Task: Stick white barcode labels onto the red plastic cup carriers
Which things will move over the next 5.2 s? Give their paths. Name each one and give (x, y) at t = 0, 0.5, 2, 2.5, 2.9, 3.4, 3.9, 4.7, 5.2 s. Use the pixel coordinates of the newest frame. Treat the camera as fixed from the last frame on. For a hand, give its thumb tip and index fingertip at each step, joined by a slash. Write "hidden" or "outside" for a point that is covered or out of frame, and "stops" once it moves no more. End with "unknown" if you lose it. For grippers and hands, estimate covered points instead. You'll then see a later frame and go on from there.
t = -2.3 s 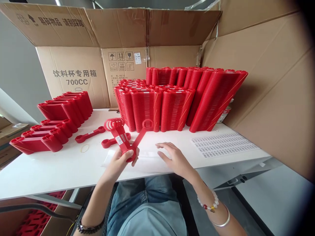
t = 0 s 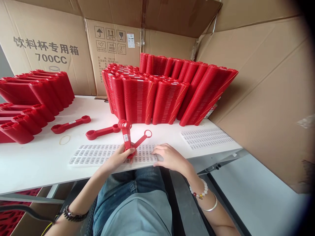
bunch of red plastic cup carriers: (127, 140) (128, 141) (127, 139) (127, 139) (127, 139) (127, 139) (129, 142) (134, 145) (132, 143)
left hand: (136, 148)/(135, 154) (136, 149)/(136, 156) (134, 147)/(135, 154) (135, 147)/(135, 153) (134, 147)/(134, 152) (135, 147)/(135, 155) (139, 153)/(138, 157) (146, 162)/(143, 159) (144, 160)/(140, 156)
right hand: (153, 165)/(151, 156) (154, 159)/(154, 160) (157, 161)/(156, 162) (156, 160)/(155, 162) (156, 158)/(155, 161) (160, 146)/(159, 149) (156, 164)/(156, 160) (150, 162)/(157, 165) (151, 161)/(159, 164)

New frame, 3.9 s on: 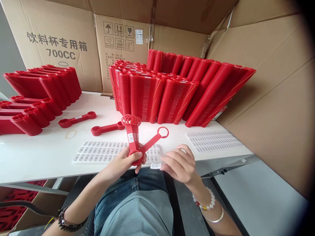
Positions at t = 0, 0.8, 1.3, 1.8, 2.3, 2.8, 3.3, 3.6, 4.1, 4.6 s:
bunch of red plastic cup carriers: (133, 140) (139, 143) (137, 141) (135, 141) (138, 143) (147, 151) stops
left hand: (144, 151)/(143, 156) (151, 162)/(148, 159) (149, 159)/(145, 155) (148, 157)/(145, 151) (149, 157)/(148, 156) (158, 167)/(159, 162) stops
right hand: (162, 165)/(161, 160) (155, 162)/(162, 165) (156, 161)/(164, 165) (156, 158)/(160, 162) (166, 152)/(167, 158) (166, 150)/(167, 156) stops

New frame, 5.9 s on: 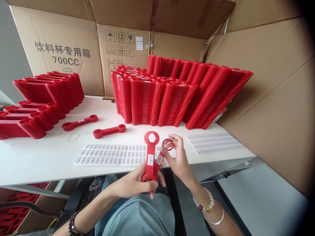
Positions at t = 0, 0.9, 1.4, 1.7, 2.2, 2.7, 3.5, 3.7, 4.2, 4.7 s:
bunch of red plastic cup carriers: (151, 159) (152, 184) (143, 174) (89, 147) (66, 115) (77, 116) (79, 119) stops
left hand: (160, 186)/(161, 173) (161, 196)/(161, 187) (142, 179)/(142, 176) (95, 151)/(88, 152) (81, 120)/(65, 121) (85, 118)/(77, 116) (83, 119)/(83, 114) (82, 120)/(83, 116) (84, 121)/(82, 118) (84, 118)/(79, 116)
right hand: (163, 146)/(169, 137) (162, 151)/(160, 162) (156, 152)/(152, 153) (157, 150)/(154, 150) (153, 156)/(150, 155) (148, 163)/(146, 163) (145, 171)/(144, 170) (145, 173)/(143, 173) (144, 174)/(143, 174) (143, 176)/(142, 176)

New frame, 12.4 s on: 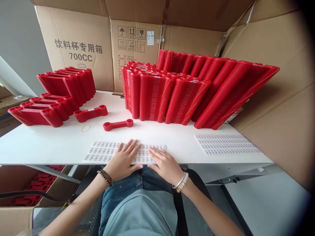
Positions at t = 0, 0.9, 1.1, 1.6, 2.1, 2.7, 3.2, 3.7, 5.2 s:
white barcode label sheet: (127, 153) (121, 157) (124, 159) (127, 162) (129, 161) (132, 160) (140, 160) (141, 159) (150, 155)
left hand: (143, 165)/(141, 145) (140, 163)/(133, 163) (142, 167)/(134, 165) (143, 163)/(136, 167) (141, 162)/(135, 167) (142, 163)/(136, 165) (139, 162)/(127, 163) (139, 164)/(128, 166) (134, 155)/(124, 157)
right hand: (148, 164)/(147, 150) (157, 161)/(158, 164) (156, 165)/(161, 169) (157, 165)/(163, 167) (154, 164)/(166, 171) (160, 164)/(171, 170) (166, 160)/(175, 165) (167, 161)/(176, 166) (176, 154)/(184, 161)

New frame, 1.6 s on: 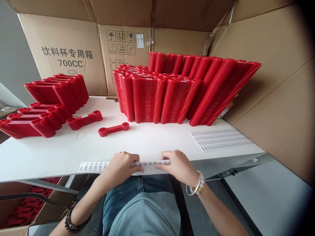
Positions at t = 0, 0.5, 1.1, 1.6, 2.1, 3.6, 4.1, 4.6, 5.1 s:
white barcode label sheet: (125, 166) (126, 165) (129, 164) (137, 163) (139, 162) (147, 157) stops
left hand: (142, 165)/(135, 170) (139, 165)/(133, 171) (140, 166)/(134, 168) (137, 165)/(125, 167) (137, 167)/(125, 170) (131, 158)/(122, 162) (131, 161)/(125, 166) stops
right hand: (156, 166)/(161, 168) (152, 166)/(164, 172) (158, 165)/(169, 170) (163, 160)/(172, 165) (164, 161)/(174, 165) (173, 154)/(181, 160) stops

